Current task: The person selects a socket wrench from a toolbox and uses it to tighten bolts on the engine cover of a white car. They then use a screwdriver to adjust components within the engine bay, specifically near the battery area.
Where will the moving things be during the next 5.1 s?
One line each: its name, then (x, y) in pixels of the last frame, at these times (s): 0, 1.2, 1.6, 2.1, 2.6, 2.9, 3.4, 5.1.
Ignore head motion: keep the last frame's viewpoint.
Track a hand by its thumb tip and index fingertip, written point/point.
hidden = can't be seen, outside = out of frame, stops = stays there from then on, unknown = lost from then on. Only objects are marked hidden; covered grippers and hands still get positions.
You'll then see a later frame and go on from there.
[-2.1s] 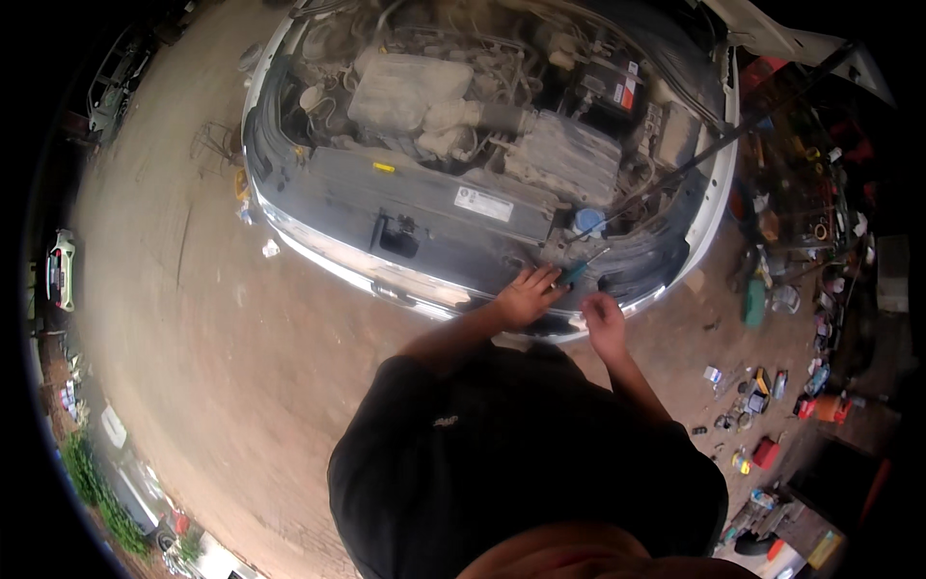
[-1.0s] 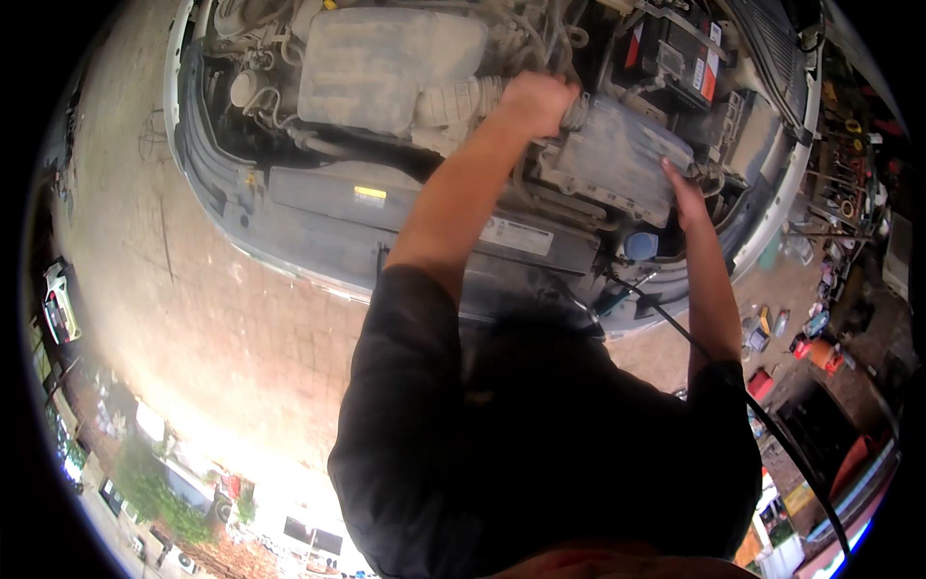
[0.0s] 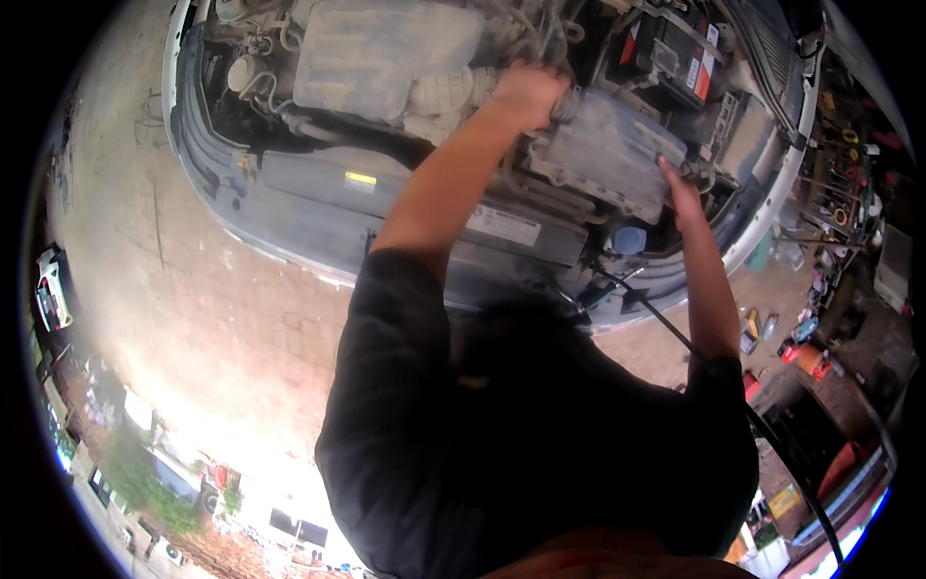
grey plastic air filter housing: (611, 152) (626, 164) (626, 164) (626, 164) (626, 164) (626, 164) (626, 164) hidden
left hand: (543, 118)/(560, 86) (566, 111)/(572, 75) (553, 100)/(553, 61) (388, 199)/(361, 189) (563, 270)/(551, 269) (625, 261)/(617, 268) (742, 232)/(736, 223) (852, 199)/(847, 195)
right hand: (662, 159)/(662, 170) (682, 240)/(699, 227) (612, 389)/(624, 385) (577, 397)/(581, 389) (641, 369)/(633, 373) (640, 375)/(632, 378) (679, 370)/(671, 369) (849, 253)/(850, 256)

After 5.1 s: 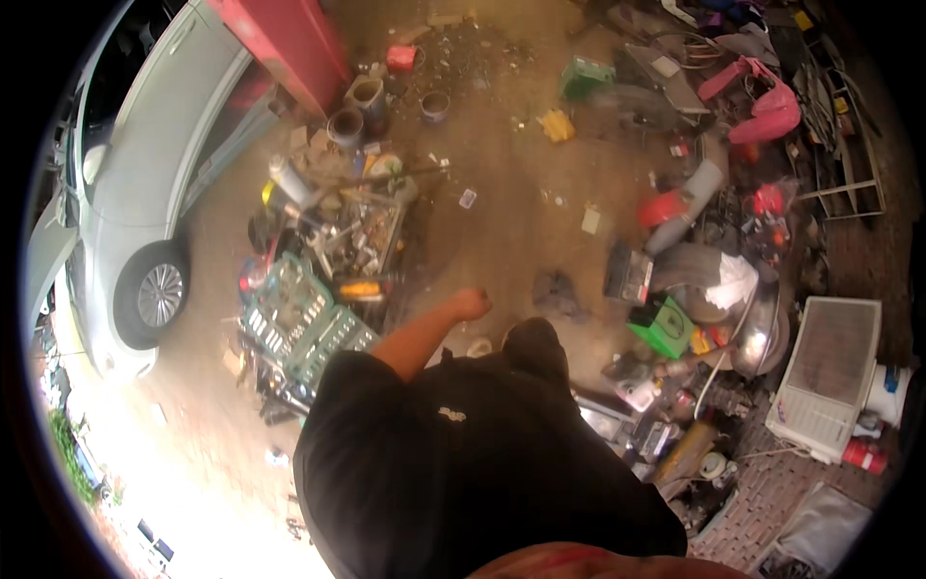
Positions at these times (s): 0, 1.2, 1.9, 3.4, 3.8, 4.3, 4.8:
left hand: (487, 305)/(482, 299) outside outside outside stops
right hand: (571, 421)/(571, 428) (566, 34)/(567, 39) outside outside outside outside outside

